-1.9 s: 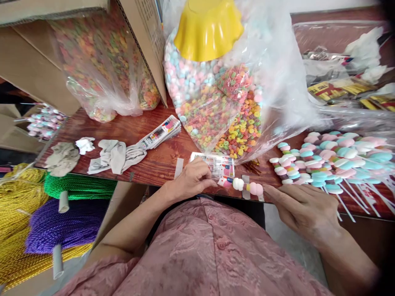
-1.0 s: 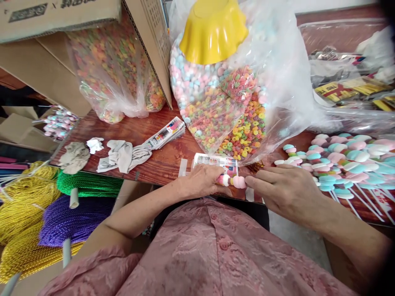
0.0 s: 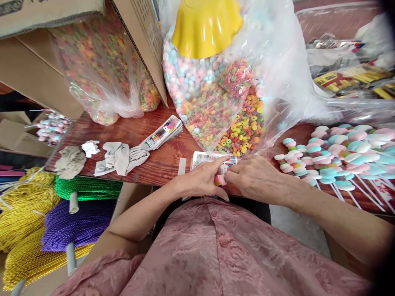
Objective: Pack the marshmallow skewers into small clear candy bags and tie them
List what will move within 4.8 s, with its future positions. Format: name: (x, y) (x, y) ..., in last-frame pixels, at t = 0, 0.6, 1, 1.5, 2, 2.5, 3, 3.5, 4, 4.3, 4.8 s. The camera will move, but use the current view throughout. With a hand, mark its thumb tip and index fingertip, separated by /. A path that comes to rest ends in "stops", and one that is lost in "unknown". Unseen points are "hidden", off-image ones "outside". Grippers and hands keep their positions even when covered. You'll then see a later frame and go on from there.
pink and white marshmallow skewer: (220, 178) (217, 178) (205, 186) (214, 180) (203, 193) (219, 187) (225, 192) (217, 182) (218, 182) (213, 185) (214, 179)
small clear printed candy bag: (220, 178) (217, 178) (199, 189) (212, 185) (197, 196) (219, 187) (225, 192) (213, 187) (216, 187) (211, 188) (212, 181)
gold twist tie: hidden hidden hidden hidden hidden hidden hidden (261, 156) (225, 163) (220, 163) (224, 170)
left hand: (229, 198)/(231, 174) (232, 192)/(229, 181) (223, 172)/(216, 184) (227, 162)/(223, 168) (221, 186)/(206, 192) (223, 184)/(215, 194) (237, 187)/(229, 194) (228, 170)/(222, 176) (235, 164)/(230, 172) (224, 170)/(221, 176) (223, 167)/(218, 173)
right hand: (229, 178)/(232, 180) (226, 178)/(224, 179) (231, 166)/(227, 173) (225, 163)/(223, 167) (222, 186)/(212, 180) (234, 185)/(226, 176) (267, 163)/(263, 166) (264, 153)/(258, 153) (238, 170)/(221, 164) (233, 172)/(217, 164) (227, 173)/(230, 170)

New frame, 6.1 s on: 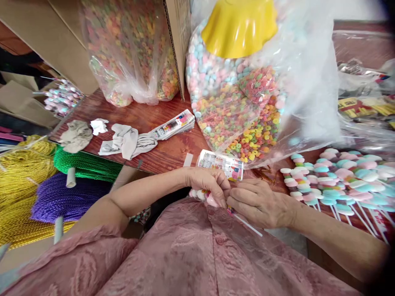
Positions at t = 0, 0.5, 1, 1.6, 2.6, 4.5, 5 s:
pink and white marshmallow skewer: (212, 199) (237, 164) (221, 165) (170, 192) hidden hidden hidden
small clear printed candy bag: (206, 197) (237, 164) (221, 165) (168, 191) hidden hidden hidden
left hand: (227, 212)/(223, 206) (234, 186)/(232, 184) unknown
right hand: (236, 206)/(230, 208) (244, 165)/(242, 172) (229, 171)/(221, 172) (175, 189)/(174, 198) (310, 207)/(305, 208) (385, 121)/(368, 143) unknown

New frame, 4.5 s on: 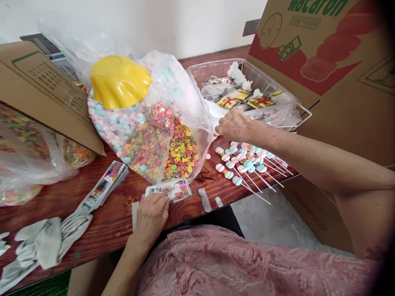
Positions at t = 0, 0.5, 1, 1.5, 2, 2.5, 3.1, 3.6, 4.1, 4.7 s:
blue-topped pastel marshmallow skewer: hidden hidden hidden (222, 138) (252, 118) (262, 161) (208, 163) (196, 178) (190, 182) (196, 187)
gold twist tie: hidden hidden hidden hidden hidden hidden hidden hidden (172, 156) (191, 162)
single pastel marshmallow: (208, 156) (208, 156) (208, 156) (208, 156) (208, 156) (212, 132) (196, 157) (185, 168) (182, 169) (193, 180)
left hand: (169, 199)/(168, 202) (163, 200)/(167, 202) (163, 199)/(166, 202) (163, 198)/(166, 201) (220, 186)/(227, 187) (218, 146)/(222, 144) (195, 158)/(200, 150) (188, 172)/(191, 165) (182, 170)/(182, 166) (191, 177)/(195, 173)

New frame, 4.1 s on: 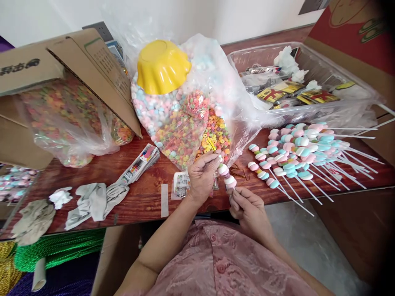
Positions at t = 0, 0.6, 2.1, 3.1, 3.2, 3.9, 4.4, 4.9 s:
blue-topped pastel marshmallow skewer: (226, 174) (230, 180) (249, 180) (231, 200) (231, 201) (236, 204) (230, 196) (227, 193)
small clear printed candy bag: (183, 184) (183, 184) (183, 184) (196, 200) (197, 202) (200, 203) (199, 202) (194, 201)
gold twist tie: (211, 144) (230, 154) hidden hidden hidden hidden hidden hidden
single pastel marshmallow: (220, 160) (229, 173) (239, 170) (219, 196) (219, 199) (221, 204) (217, 199) (213, 194)
left hand: (220, 160)/(220, 156) (228, 169)/(234, 166) (200, 202)/(200, 192) (200, 196)/(202, 194) (201, 197)/(203, 196) (200, 198)/(201, 195) (198, 199)/(202, 197) (198, 199)/(201, 198)
right hand: (233, 191)/(227, 194) (224, 195)/(217, 200) (260, 201)/(257, 194) (253, 209)/(246, 205) (254, 207)/(247, 205) (268, 202)/(255, 202) (256, 189)/(249, 189) (255, 193)/(245, 190)

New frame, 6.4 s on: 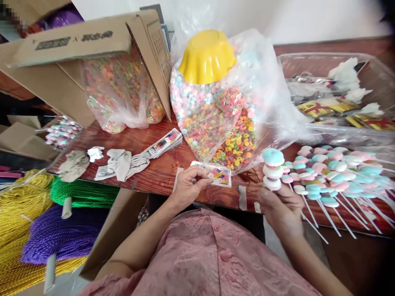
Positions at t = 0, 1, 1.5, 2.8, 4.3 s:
blue-topped pastel marshmallow skewer: (272, 170) (244, 173) (233, 184) (221, 189) (195, 161)
small clear printed candy bag: (213, 175) (208, 171) (212, 171) (214, 186) (180, 148)
single pastel marshmallow: (272, 156) (228, 169) (218, 182) hidden (186, 154)
left hand: (213, 180)/(207, 183) (205, 173)/(205, 172) (208, 178)/(210, 180) (209, 198)/(222, 180) (197, 147)/(192, 154)
right hand: (262, 192)/(259, 182) (268, 186)/(259, 179) (265, 191)/(256, 183) (245, 191)/(241, 197) (211, 178)/(204, 175)

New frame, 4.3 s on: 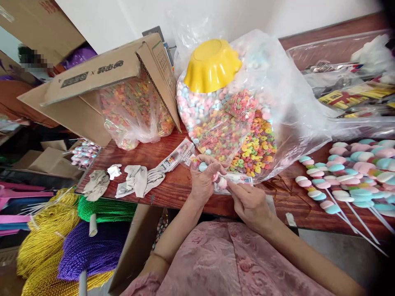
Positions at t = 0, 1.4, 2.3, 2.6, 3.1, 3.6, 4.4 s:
small clear printed candy bag: (197, 163) (195, 168) (195, 167) (196, 167) (198, 167) (206, 163) (207, 168)
left hand: (217, 161)/(210, 167) (197, 158)/(203, 164) (199, 157)/(203, 160) (197, 157)/(203, 166) (200, 158)/(209, 167) (215, 165)/(220, 174) (227, 170)/(221, 176)
right hand: (233, 191)/(224, 187) (242, 190)/(233, 181) (230, 197)/(223, 197) (233, 200)/(222, 191) (239, 196)/(229, 187) (226, 194)/(222, 199) (230, 190)/(232, 191)

